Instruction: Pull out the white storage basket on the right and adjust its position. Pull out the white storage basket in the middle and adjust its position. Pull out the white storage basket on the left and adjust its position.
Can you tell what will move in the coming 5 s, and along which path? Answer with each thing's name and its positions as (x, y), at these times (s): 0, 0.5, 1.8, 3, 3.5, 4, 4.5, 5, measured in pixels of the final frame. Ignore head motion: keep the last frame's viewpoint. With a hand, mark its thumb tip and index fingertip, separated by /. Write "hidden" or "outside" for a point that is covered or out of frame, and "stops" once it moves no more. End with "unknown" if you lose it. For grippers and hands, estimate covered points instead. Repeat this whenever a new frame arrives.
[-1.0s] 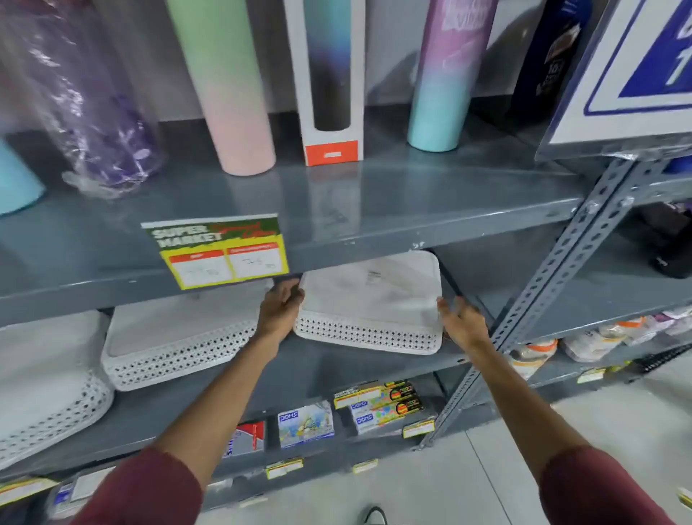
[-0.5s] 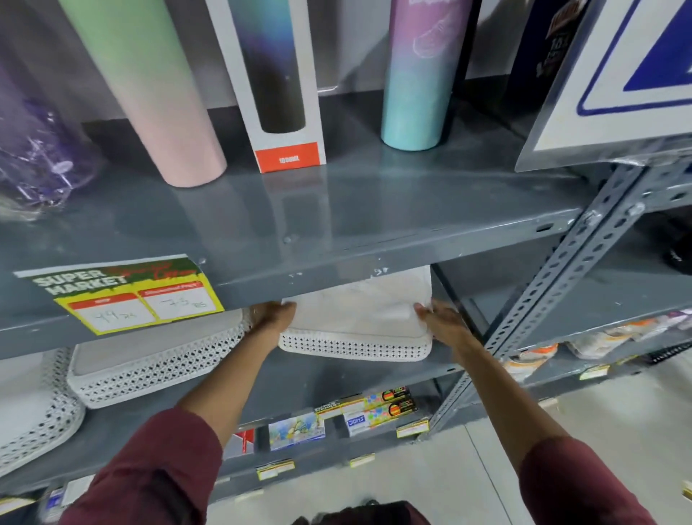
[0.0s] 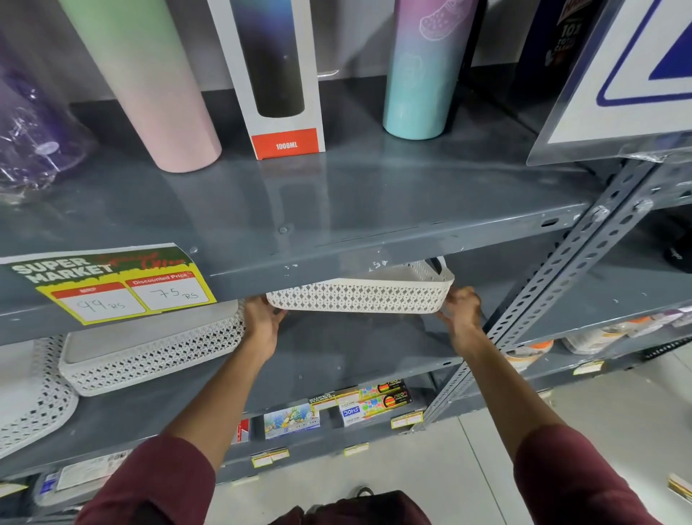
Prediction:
white perforated storage basket: (362, 287) (363, 302) (373, 296) stops
white perforated storage basket: (154, 346) (154, 346) (148, 330) (149, 348) stops
white perforated storage basket: (29, 392) (29, 392) (29, 392) (29, 392) (36, 384) outside (11, 375) (5, 375)
left hand: (263, 288)/(277, 277) (263, 279)/(275, 285) (45, 343)/(66, 333) outside outside outside outside outside
right hand: (459, 293)/(441, 288) (424, 288)/(440, 278) (246, 305)/(228, 304) (73, 373)/(57, 378) outside/(47, 338) (16, 334)/(7, 334) outside/(53, 326) outside/(43, 356)

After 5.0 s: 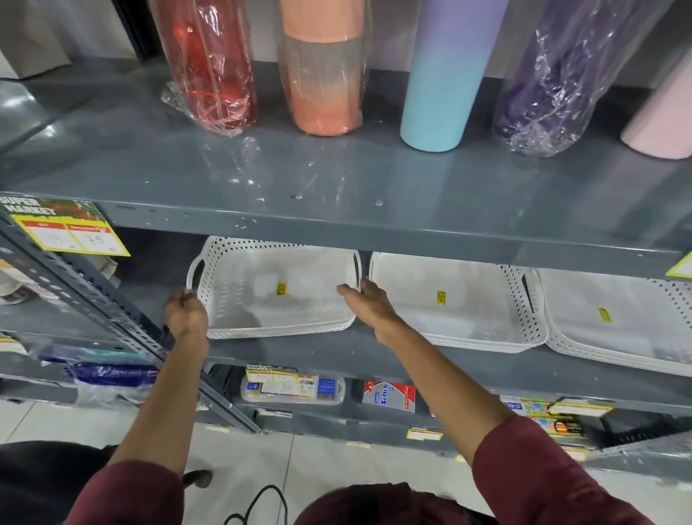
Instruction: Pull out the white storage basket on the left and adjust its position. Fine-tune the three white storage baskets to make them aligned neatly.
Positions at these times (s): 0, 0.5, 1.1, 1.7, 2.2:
white perforated storage basket: (454, 301) (454, 301) (451, 300) (464, 303) (473, 306)
left hand: (192, 297)/(193, 297) (200, 286)/(195, 284) (395, 327)/(396, 317) (470, 333)/(466, 313) (596, 366)/(571, 349)
right hand: (343, 285)/(359, 282) (341, 310)/(354, 307) (496, 336)/(504, 320) (580, 329)/(567, 324) outside

